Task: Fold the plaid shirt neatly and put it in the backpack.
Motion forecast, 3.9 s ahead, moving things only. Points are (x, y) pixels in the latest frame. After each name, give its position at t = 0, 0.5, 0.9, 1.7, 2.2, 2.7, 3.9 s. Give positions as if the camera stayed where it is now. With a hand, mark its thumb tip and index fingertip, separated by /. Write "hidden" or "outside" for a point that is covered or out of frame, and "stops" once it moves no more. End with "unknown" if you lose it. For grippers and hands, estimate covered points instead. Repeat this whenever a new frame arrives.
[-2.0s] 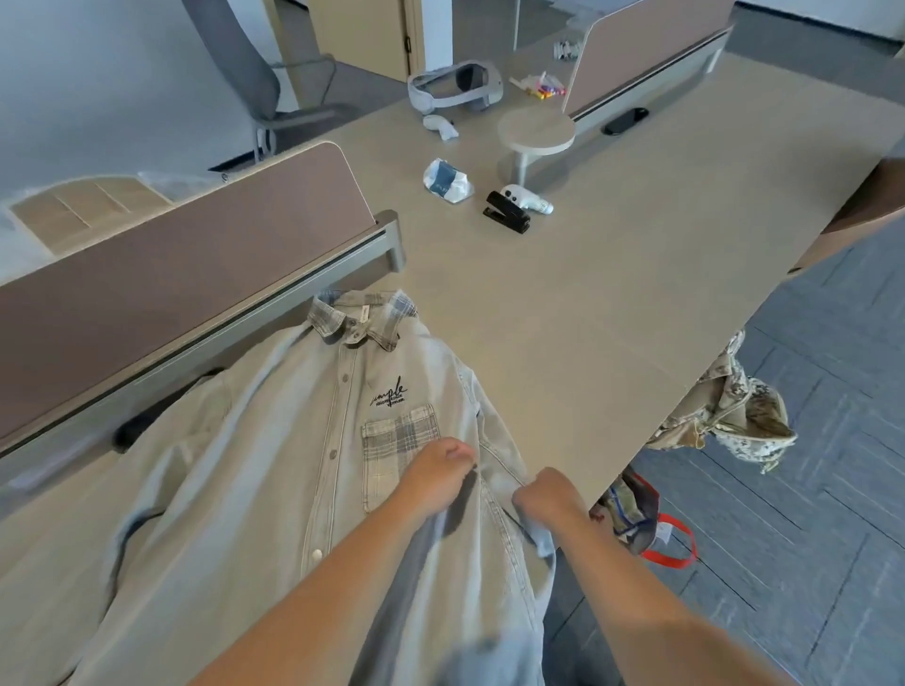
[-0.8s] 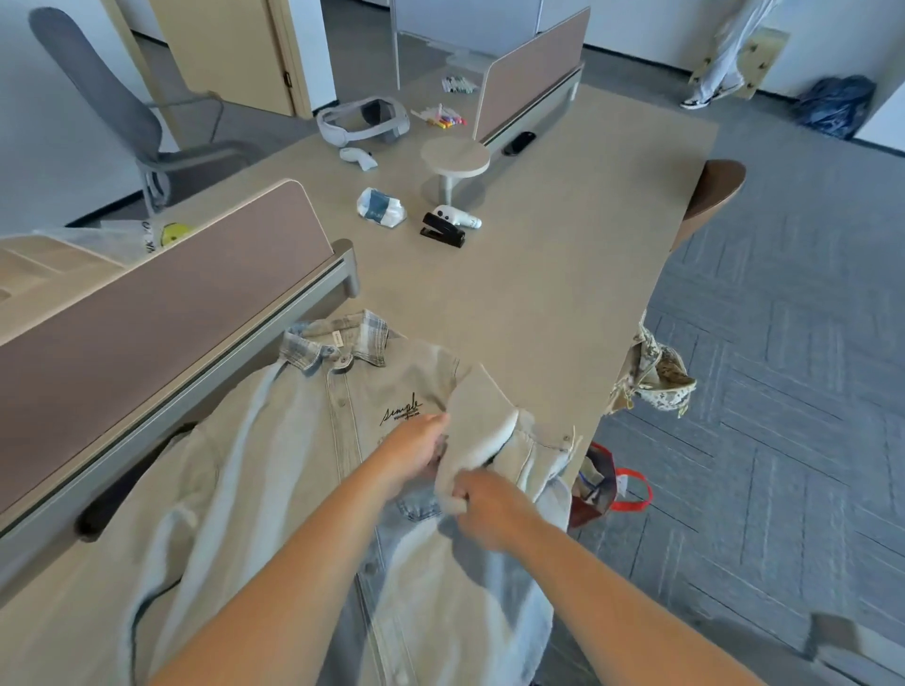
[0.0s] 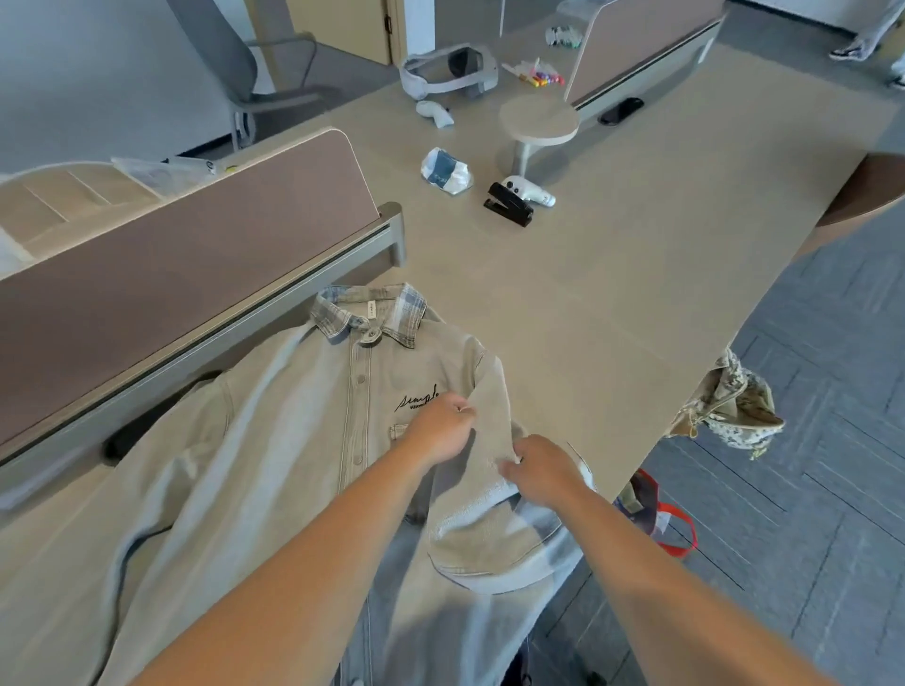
left hand: (471, 410)/(478, 411) (482, 404)/(483, 407) (445, 388)/(454, 393) (455, 403)/(460, 402) (481, 381)/(483, 356) (429, 398)/(444, 396) (452, 331)/(453, 324)
right hand: (497, 460)/(507, 471) (520, 417)/(515, 425) (496, 486)/(514, 470) (523, 590)/(528, 580) (555, 561)/(550, 574) (557, 561)/(550, 563) (578, 515)/(570, 527)

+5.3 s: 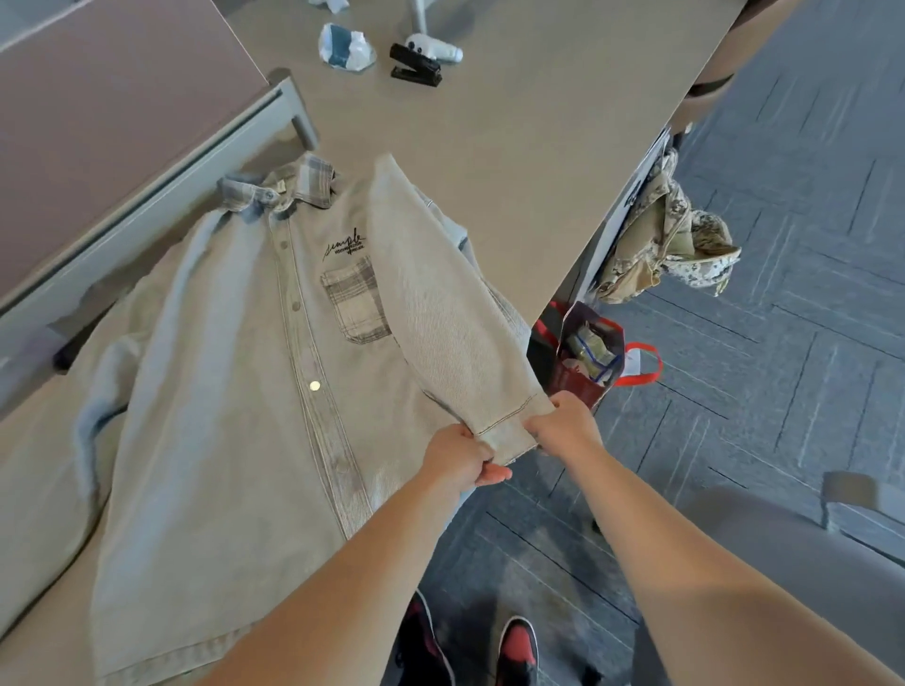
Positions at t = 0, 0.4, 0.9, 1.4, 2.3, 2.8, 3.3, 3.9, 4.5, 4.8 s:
beige shirt with plaid collar and pocket: (311, 379) (313, 371) (313, 371) (313, 371) (253, 317) (251, 319) (230, 325) (294, 353) stops
left hand: (489, 457)/(487, 449) (337, 396)/(347, 401) outside outside outside outside outside (60, 666)/(57, 659) (129, 440)/(145, 438) (151, 369)/(152, 364)
right hand: (530, 420)/(541, 412) (472, 368)/(480, 347) (89, 276)/(93, 270) (63, 368)/(73, 375) (14, 420)/(22, 425) (84, 377)/(68, 360) (39, 306)/(36, 311) (216, 319)/(230, 335) (221, 264)/(218, 261) (217, 273)/(217, 264)

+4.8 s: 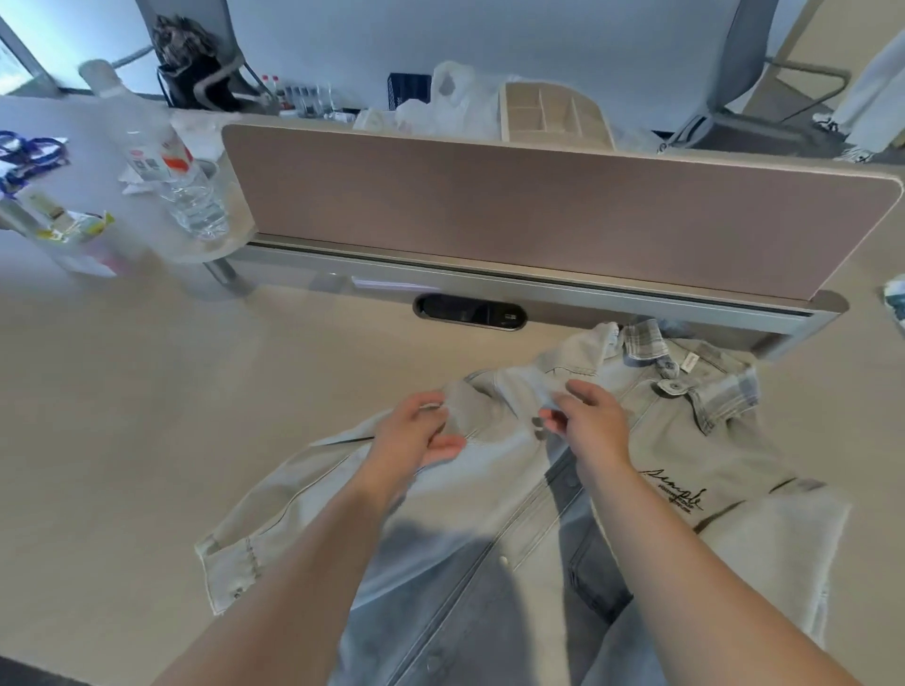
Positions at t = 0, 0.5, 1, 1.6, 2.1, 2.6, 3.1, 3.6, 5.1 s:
beige shirt with plaid collar and pocket: (530, 530) (540, 520) (534, 510) (530, 518) (490, 558) (443, 573) (435, 573) (430, 589) (513, 587)
left hand: (442, 415)/(446, 405) (421, 381)/(419, 391) (432, 370)/(422, 389) (440, 380)/(427, 364) (268, 486)/(278, 488) (246, 544)/(238, 562) (234, 512)/(230, 531) (218, 522)/(227, 528) outside
right hand: (559, 398)/(567, 387) (596, 420)/(589, 394) (587, 374)/(580, 380) (595, 391)/(602, 371) (433, 474)/(429, 475) (307, 583)/(296, 590) (265, 589)/(272, 604) (260, 611)/(297, 593) outside

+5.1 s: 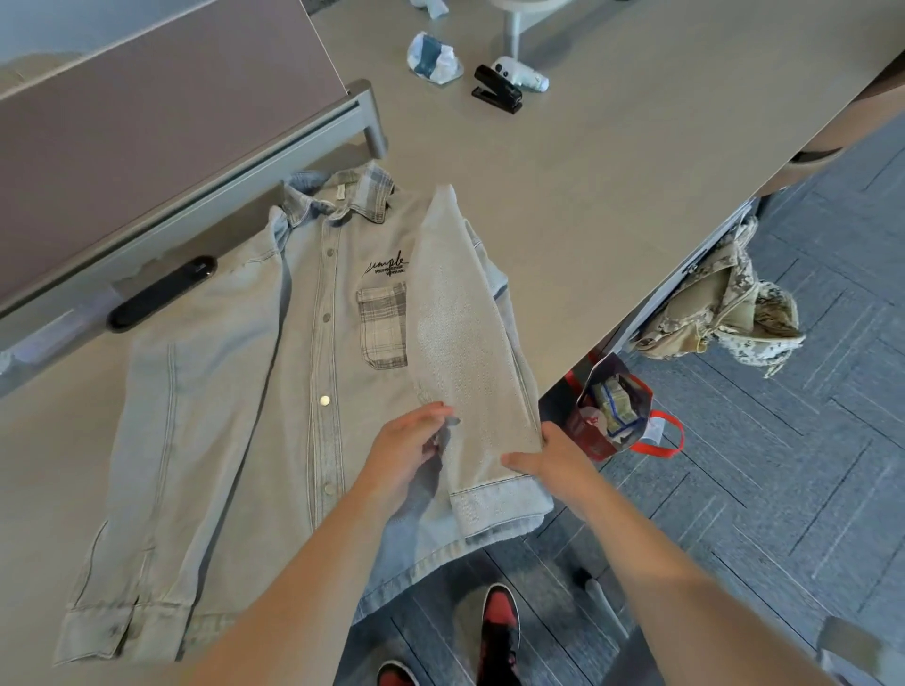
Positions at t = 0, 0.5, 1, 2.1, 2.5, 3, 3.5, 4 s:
beige shirt with plaid collar and pocket: (325, 396) (282, 422) (107, 477) (133, 472) (204, 403) (258, 385) (214, 356) (222, 370)
left hand: (444, 420)/(457, 412) (420, 496)/(439, 480) (115, 549)/(45, 483) (41, 525)/(46, 505) (255, 338)/(263, 330) (348, 313)/(347, 302) (207, 249)/(193, 242) (168, 276)/(165, 278)
right hand: (500, 457)/(518, 439) (437, 487)/(436, 462) (40, 502)/(48, 513) (122, 453)/(124, 464) (330, 280)/(330, 295) (368, 285)/(370, 274) (262, 203)/(256, 199) (236, 217)/(223, 211)

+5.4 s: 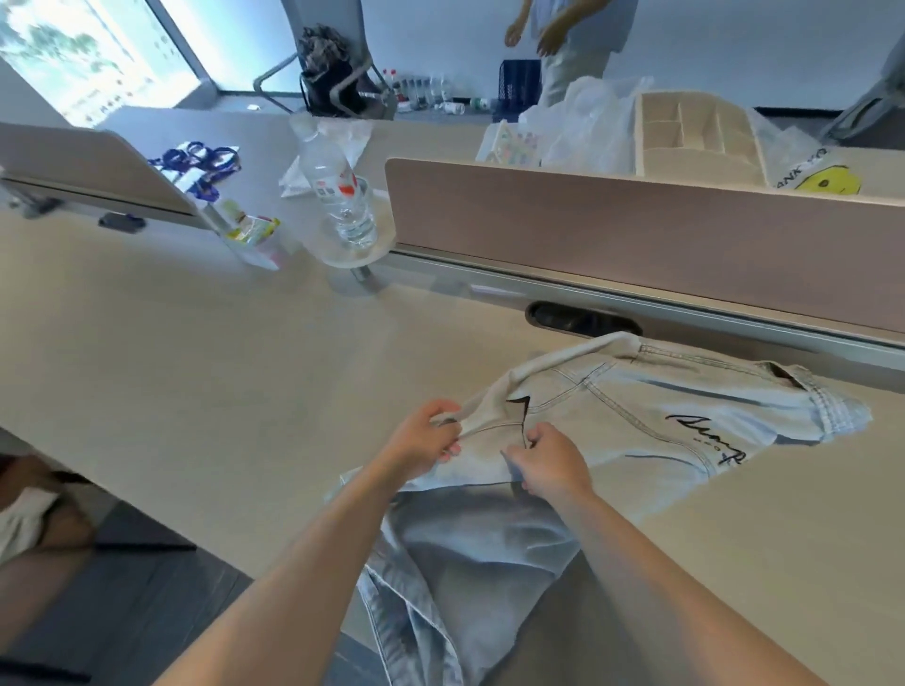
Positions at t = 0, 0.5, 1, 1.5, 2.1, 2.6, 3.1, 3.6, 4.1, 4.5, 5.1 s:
beige shirt with plaid collar and pocket: (544, 488) (512, 487) (492, 474) (487, 492) (474, 504) (466, 491) (463, 482) (496, 480) (499, 490) (506, 486) (506, 486)
left hand: (452, 429)/(458, 419) (425, 463)/(451, 453) (414, 440)/(429, 440) (420, 477)/(424, 489) (332, 581)/(368, 571) (323, 514)/(349, 518) (297, 488)/(291, 498) (339, 495)/(367, 486) (330, 510)/(358, 496) (310, 493)/(325, 492) (454, 421)/(475, 417)
right hand: (511, 449)/(522, 449) (527, 449)/(542, 442) (487, 421)/(485, 401) (512, 561)/(501, 547) outside outside outside (376, 661)/(400, 646) (361, 669)/outside (351, 637)/(371, 628) (520, 486)/(535, 476)

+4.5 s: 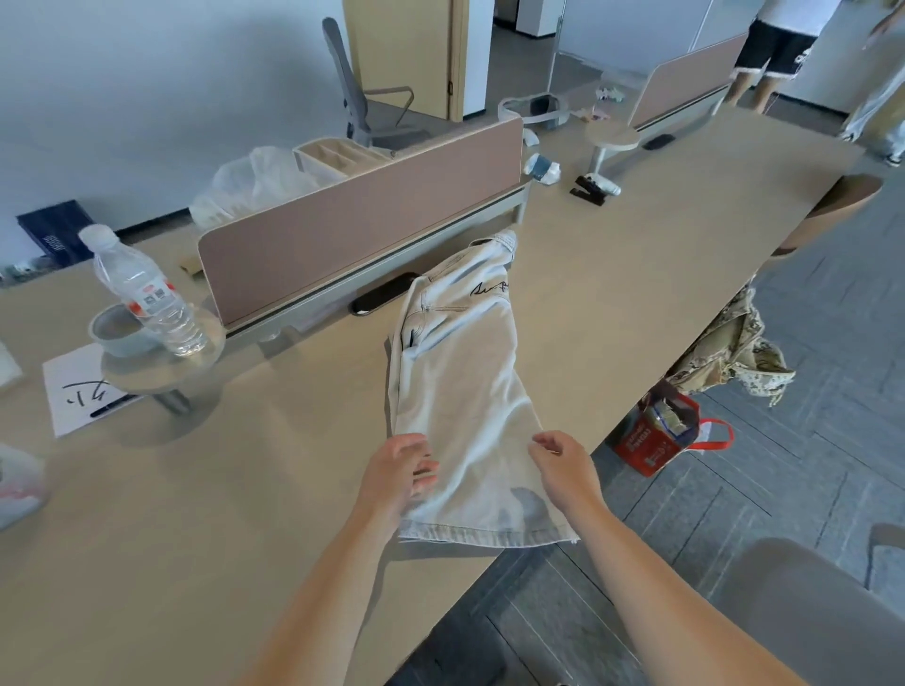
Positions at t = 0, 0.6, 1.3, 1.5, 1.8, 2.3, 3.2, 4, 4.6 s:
beige shirt with plaid collar and pocket: (460, 396) (460, 396) (449, 372) (449, 383) (450, 373) (460, 336) (473, 303) (475, 318) (474, 339)
left hand: (423, 448)/(426, 443) (421, 358)/(424, 350) (399, 338)/(405, 337) (404, 349)/(401, 350) (410, 339)/(411, 344) (447, 288)/(447, 281) (475, 247)/(481, 244) (474, 253)/(473, 254) (457, 262)/(453, 271)
right hand: (533, 443)/(531, 436) (481, 351)/(477, 347) (463, 318)/(461, 315) (449, 332)/(450, 323) (457, 318)/(460, 314) (492, 283)/(488, 282) (498, 229)/(493, 223) (488, 248)/(491, 247) (494, 247)/(496, 258)

